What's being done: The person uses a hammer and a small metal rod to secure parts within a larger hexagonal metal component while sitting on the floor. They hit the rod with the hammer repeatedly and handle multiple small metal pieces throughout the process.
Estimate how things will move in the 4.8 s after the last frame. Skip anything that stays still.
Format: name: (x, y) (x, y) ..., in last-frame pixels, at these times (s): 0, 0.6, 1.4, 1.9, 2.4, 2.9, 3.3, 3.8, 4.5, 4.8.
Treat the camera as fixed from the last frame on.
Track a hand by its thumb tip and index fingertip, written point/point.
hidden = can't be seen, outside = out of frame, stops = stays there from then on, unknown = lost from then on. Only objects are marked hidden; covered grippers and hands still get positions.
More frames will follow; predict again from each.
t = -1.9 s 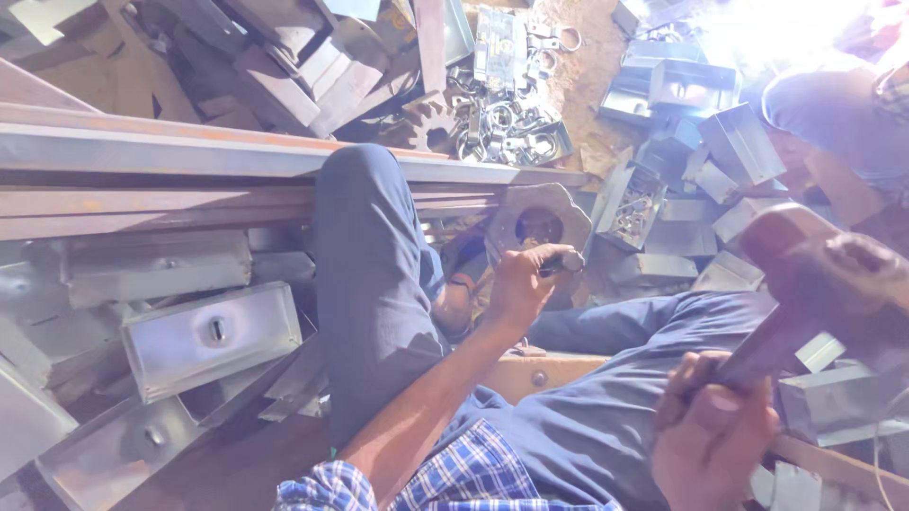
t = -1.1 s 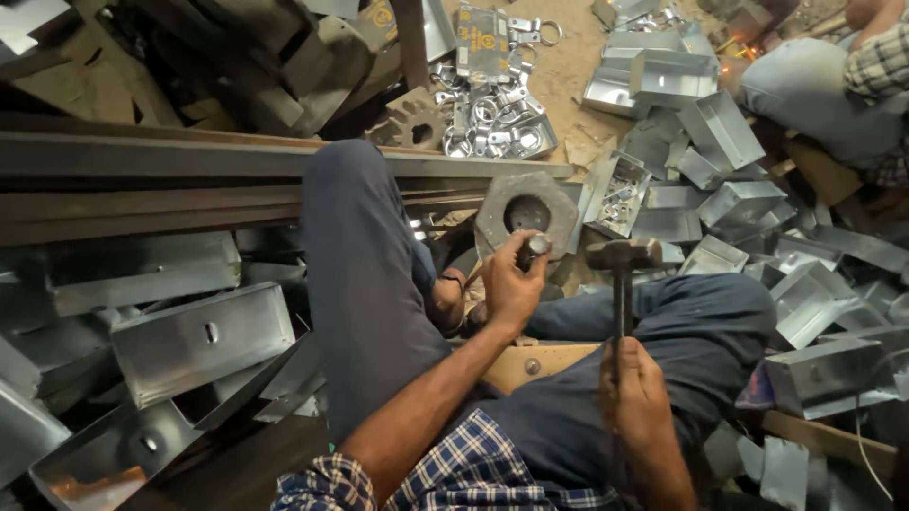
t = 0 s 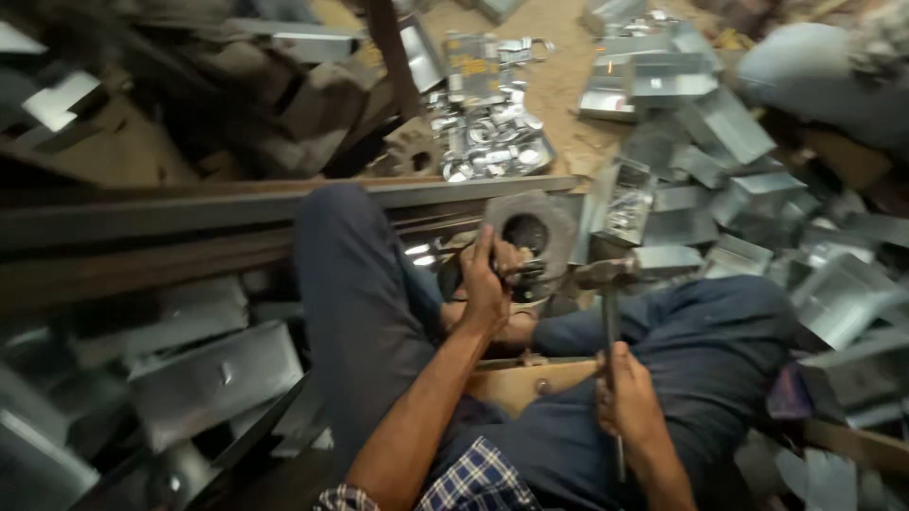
hammer: (612, 324) (570, 287) (559, 278) (558, 286) (556, 287) (560, 296) (604, 298) (608, 292) (605, 291) (592, 291)
short metal punch rod: (497, 264) (520, 258) (532, 277) (524, 267) (513, 279) (539, 389) (529, 400) (516, 413) stops
small metal latch plate with pin: (528, 270) hidden hidden hidden hidden hidden hidden (543, 287) (536, 284) (535, 281)
left hand: (485, 235)/(500, 262) (516, 237)/(523, 277) (526, 248)/(528, 284) (508, 250)/(523, 281) (511, 261)/(512, 300) (547, 358)/(543, 375) (555, 399)/(550, 389) (550, 297)/(547, 274) (534, 289)/(538, 276) (537, 292)/(536, 267)
right hand: (615, 347)/(596, 371) (583, 305)/(571, 332) (570, 306)/(562, 317) (561, 317)/(566, 311) (564, 313)/(568, 321) (570, 321)/(566, 338) (613, 316)/(591, 335) (618, 311)/(595, 327) (615, 310)/(592, 326) (602, 311)/(583, 331)

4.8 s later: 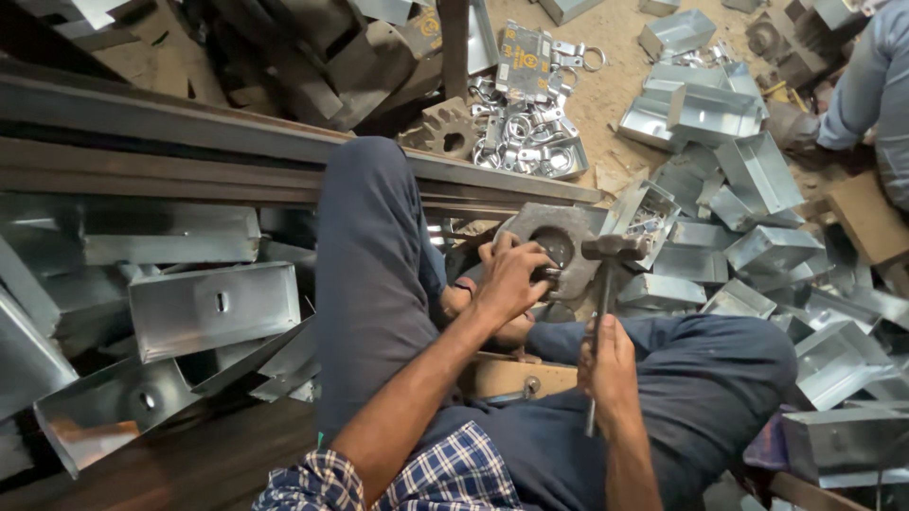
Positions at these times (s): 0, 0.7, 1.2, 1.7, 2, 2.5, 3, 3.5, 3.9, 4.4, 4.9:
hammer: (605, 295) (600, 296) (604, 295) (593, 303) (622, 289) (658, 274) (658, 270) (662, 273) (599, 308) (639, 325) (626, 319)
small metal latch plate with pin: (548, 275) (543, 276) (544, 275) (543, 281) (543, 278) (540, 279) (543, 277) (544, 278) (543, 279) (557, 231) (548, 196)
left hand: (548, 286)/(553, 262) (543, 303)/(514, 206) (542, 300)/(511, 208) (542, 299)/(510, 208) (541, 300)/(511, 208) (540, 300)/(506, 210) (543, 301)/(509, 210) (541, 301)/(506, 214) (538, 305)/(523, 222) (548, 238)/(556, 222) (559, 211)/(553, 191)
right hand: (611, 316)/(588, 332) (599, 327)/(599, 344) (605, 321)/(597, 342) (598, 327)/(591, 345) (611, 327)/(597, 341) (631, 328)/(621, 343) (636, 326)/(621, 348) (644, 327)/(623, 349) (605, 337)/(586, 357) (642, 347)/(615, 354) (633, 345)/(608, 357)

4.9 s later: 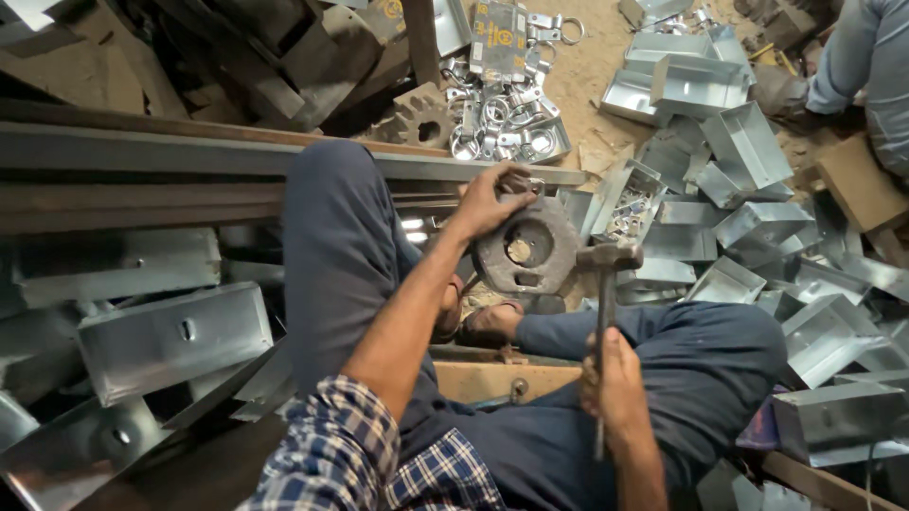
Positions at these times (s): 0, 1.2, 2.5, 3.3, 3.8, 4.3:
hammer: (606, 307) (578, 168) (595, 176) (591, 250) (593, 250) (585, 254)
small metal latch plate with pin: (523, 185) (528, 194) (532, 193) (509, 172) (489, 184) hidden
left hand: (535, 200)/(528, 179) (539, 215)/(531, 193) (534, 222)/(527, 194) (515, 168)/(509, 162) (497, 174)/(502, 174) (507, 211)/(505, 214)
right hand: (614, 333)/(590, 346) (589, 188)/(589, 216) (615, 203)/(605, 230) (586, 281)/(591, 296) (592, 278)/(595, 283) (583, 280)/(586, 288)

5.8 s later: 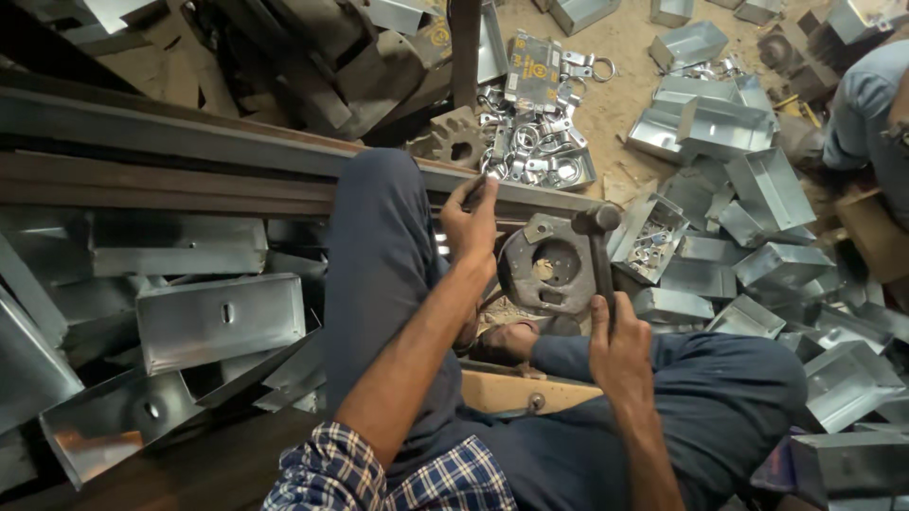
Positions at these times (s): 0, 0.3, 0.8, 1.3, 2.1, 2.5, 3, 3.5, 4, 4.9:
hammer: (602, 270) (600, 249) (582, 257) (624, 293) (637, 300) (669, 265) (608, 269) (649, 282) (649, 290) (586, 323)
small metal latch plate with pin: (540, 230) (540, 230) (540, 230) (571, 199) (586, 233) (586, 233) (586, 233) (586, 233) (596, 231) (584, 268)
left hand: (493, 181)/(487, 178) (489, 169)/(480, 165) (498, 173)/(488, 167) (568, 198)/(573, 177) (567, 251)/(583, 196) (545, 223)/(542, 207) (540, 224)/(532, 211) (552, 208)/(546, 197) (591, 232)/(595, 219) (585, 276)/(592, 263)
right hand: (597, 295)/(599, 309) (586, 280)/(606, 270) (585, 282)/(581, 303) (624, 319)/(604, 343) (627, 323)/(610, 341) (653, 296)/(650, 306) (603, 295)/(609, 311) (643, 306)/(621, 326) (641, 314)/(619, 334) (616, 301)/(613, 308)

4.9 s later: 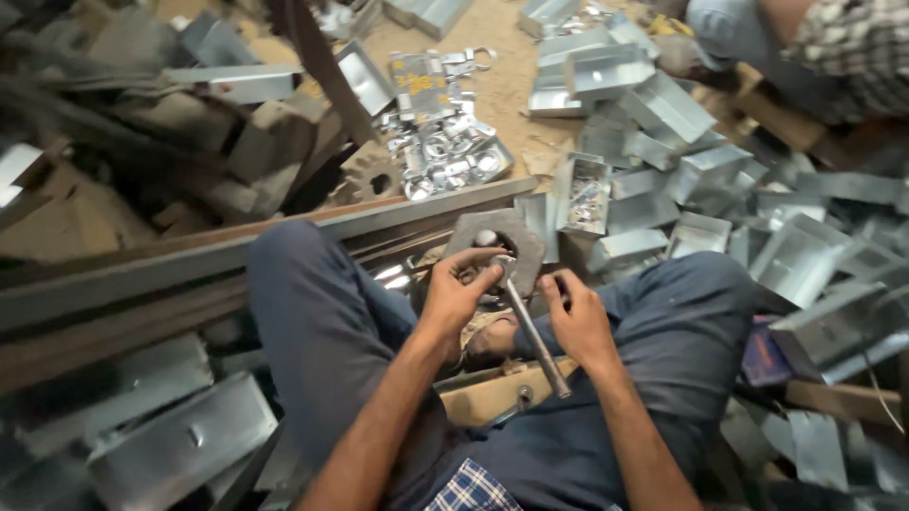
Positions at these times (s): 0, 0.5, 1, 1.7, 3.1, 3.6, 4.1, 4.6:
small metal latch plate with pin: (500, 265) (542, 276) hidden hidden hidden hidden hidden hidden
small metal latch plate with hole: hidden hidden hidden hidden (588, 335) (511, 269) stops
left hand: (503, 273)/(506, 257) (531, 278)/(534, 274) (498, 254)/(499, 246) (484, 251)/(490, 247) (507, 280)/(509, 266) (501, 274)/(506, 262) (506, 269)/(502, 253) (508, 268)/(508, 251)
right hand: (547, 281)/(550, 287) (553, 284)/(545, 281) (642, 226)/(625, 232) outside/(745, 505) (589, 342)/(594, 329) (523, 288)/(526, 260) (519, 282)/(522, 264) (517, 285)/(528, 258)

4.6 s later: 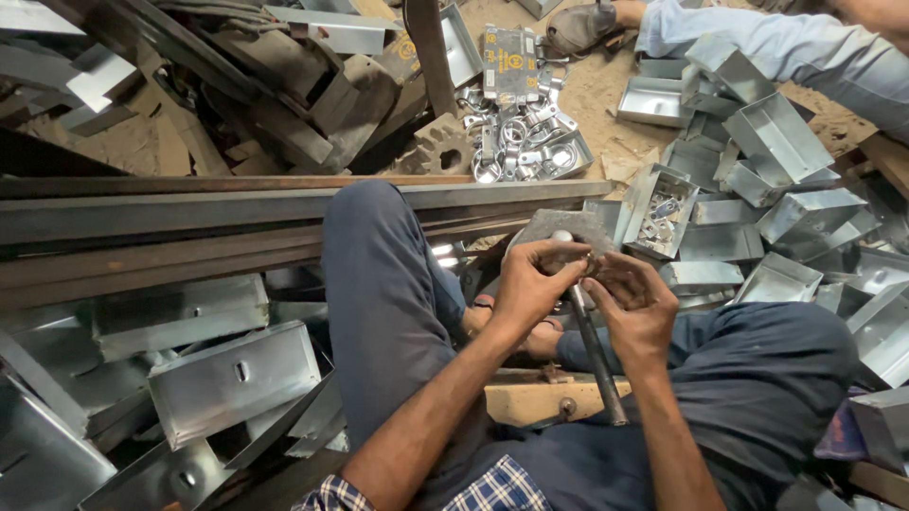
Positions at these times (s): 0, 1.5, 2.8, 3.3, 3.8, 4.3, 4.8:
small metal latch plate with hole: (591, 263) (597, 266) (581, 243) (581, 248) (569, 262) (577, 258) (579, 256)
left hand: (587, 265)/(589, 248) (583, 269)/(586, 255) (577, 249)/(575, 234) (573, 247)/(574, 233) (572, 270)/(568, 246) (572, 261)/(567, 245) (576, 259)/(572, 242)
right hand: (589, 285)/(607, 260) (603, 277)/(610, 259) (506, 461)/(511, 421) (525, 448)/(514, 434) (581, 284)/(592, 261) (583, 282)/(587, 257) (583, 277)/(585, 258)

